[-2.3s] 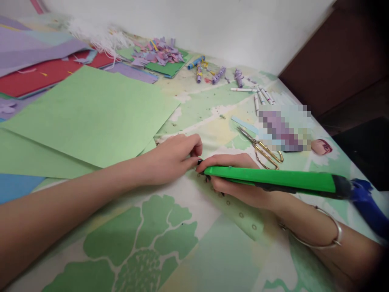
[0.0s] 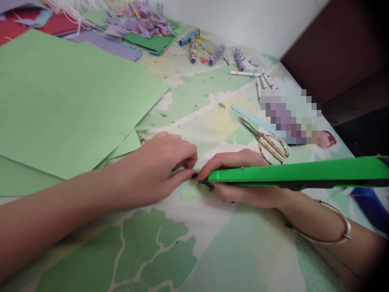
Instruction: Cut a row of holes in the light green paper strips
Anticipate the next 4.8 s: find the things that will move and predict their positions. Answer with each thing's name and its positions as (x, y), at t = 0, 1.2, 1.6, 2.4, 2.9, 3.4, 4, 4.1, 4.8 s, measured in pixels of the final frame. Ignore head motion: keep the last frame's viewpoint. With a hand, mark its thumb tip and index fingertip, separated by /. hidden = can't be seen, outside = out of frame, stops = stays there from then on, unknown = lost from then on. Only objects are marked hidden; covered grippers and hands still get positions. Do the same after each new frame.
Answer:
green utility knife: (292, 174) (292, 172) (289, 170) (291, 174) (291, 171) (296, 175) (306, 195) (309, 197) (289, 255)
light green paper strip with drawn circles: (204, 195) (203, 195) (203, 195) (203, 195) (203, 195) (203, 195) (200, 185) (199, 186) (199, 180)
left hand: (193, 170)/(186, 173) (192, 169)/(185, 173) (191, 169)/(184, 173) (192, 169)/(185, 174) (192, 169)/(185, 173) (193, 169)/(185, 173) (192, 172)/(194, 173) (192, 173)/(191, 174) (196, 176)/(191, 187)
right hand: (217, 185)/(200, 182) (220, 186)/(203, 181) (217, 188)/(202, 181) (220, 188)/(203, 183) (219, 186)/(203, 180) (221, 184)/(203, 182) (222, 197)/(205, 192) (223, 198)/(207, 194) (220, 215)/(200, 211)

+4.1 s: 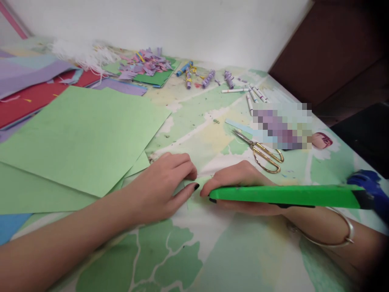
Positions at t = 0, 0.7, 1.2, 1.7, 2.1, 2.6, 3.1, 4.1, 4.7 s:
green utility knife: (287, 196) (280, 251) (277, 227) (265, 186) (261, 182) (278, 210) (277, 201) (270, 201) (270, 201)
light green paper strip with drawn circles: (199, 195) (199, 190) (199, 186) (207, 182) (207, 189) (207, 175) stops
left hand: (192, 184)/(192, 185) (196, 186)/(193, 197) (183, 191)/(190, 196) (186, 212)/(186, 215) (202, 255)/(210, 232) (202, 262)/(213, 233) (201, 269)/(211, 241) (202, 261)/(206, 240) (202, 261)/(207, 240)
right hand: (219, 204)/(205, 201) (218, 219)/(201, 216) (221, 220)/(206, 220) (220, 210)/(206, 204) (221, 206)/(209, 200) (223, 209)/(212, 211) (220, 203)/(210, 210) (220, 202)/(211, 207) (219, 200)/(211, 206)

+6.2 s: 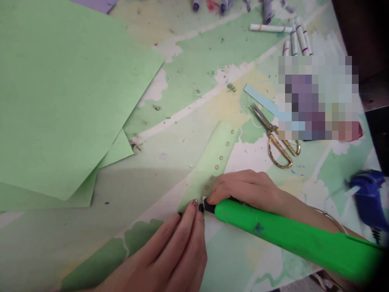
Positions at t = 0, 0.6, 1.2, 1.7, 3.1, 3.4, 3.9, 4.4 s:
green utility knife: (289, 233) (288, 232) (291, 217) (251, 239) (254, 240) (254, 240) hidden hidden
light green paper strip with drawn circles: (210, 163) (210, 163) (204, 156) (204, 153) (204, 153) (204, 153) (189, 144) (189, 144)
left hand: (195, 261)/(202, 229) (194, 262)/(200, 233) (197, 260)/(209, 233) (197, 245)/(204, 225) (193, 242)/(203, 216) (193, 239)/(204, 214) (198, 237)/(209, 207) (201, 236)/(205, 202)
right hand: (221, 206)/(212, 209) (220, 199)/(213, 211) (221, 195)/(213, 193) (221, 196)/(219, 204) (222, 196)/(225, 205) (221, 198)/(224, 206) unknown

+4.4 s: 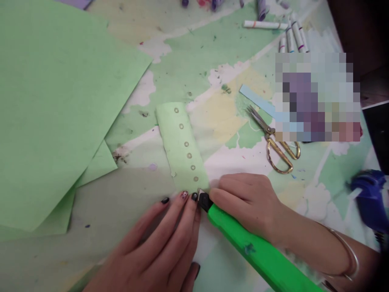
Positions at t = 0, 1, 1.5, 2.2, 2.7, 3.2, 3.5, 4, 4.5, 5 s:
green utility knife: hidden (251, 249) (252, 249) (265, 245) (255, 246) (255, 246) (251, 249) (261, 236) (259, 233) (259, 232)
light green paper strip with drawn circles: (182, 151) (179, 150) (180, 151) (174, 151) (173, 150) (174, 149) (174, 150) (168, 145) stops
left hand: (197, 255)/(201, 217) (197, 256)/(201, 217) (197, 255)/(201, 216) (193, 253)/(207, 221) (194, 244)/(201, 214) (194, 246)/(203, 212) (193, 247)/(206, 216) (191, 235)/(204, 196) (192, 233)/(202, 191) (193, 234)/(202, 191)

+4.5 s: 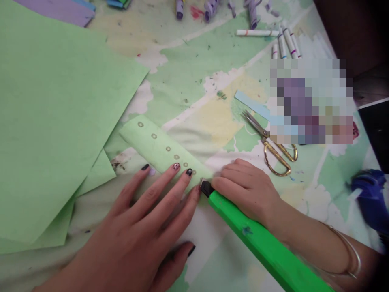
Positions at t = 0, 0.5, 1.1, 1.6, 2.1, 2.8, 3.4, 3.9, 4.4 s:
green utility knife: (258, 238) (258, 237) (258, 239) (252, 237) (258, 239) (258, 240) (277, 238) (275, 237) (265, 241)
light green paper strip with drawn circles: (165, 152) (166, 152) (165, 151) (165, 151) (166, 152) (172, 160) (172, 182) stops
left hand: (191, 240)/(201, 197) (193, 241)/(201, 197) (193, 239)/(201, 196) (192, 238)/(200, 197) (193, 239)/(202, 195) (171, 177)/(168, 136) (171, 198)/(193, 180) stops

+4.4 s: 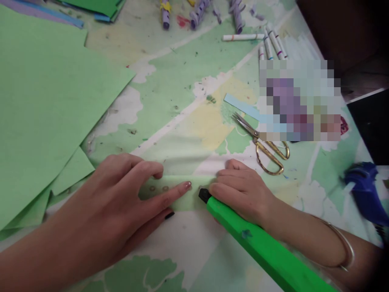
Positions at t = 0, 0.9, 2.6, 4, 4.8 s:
green utility knife: (258, 242) (260, 242) (250, 243) (243, 246) (245, 244)
light green paper strip with drawn circles: (167, 187) (166, 187) (170, 203) (182, 207) (177, 204)
left hand: (164, 203)/(187, 187) (163, 201)/(188, 187) (175, 220)/(193, 196) (179, 251)/(192, 221) (185, 246)/(200, 217)

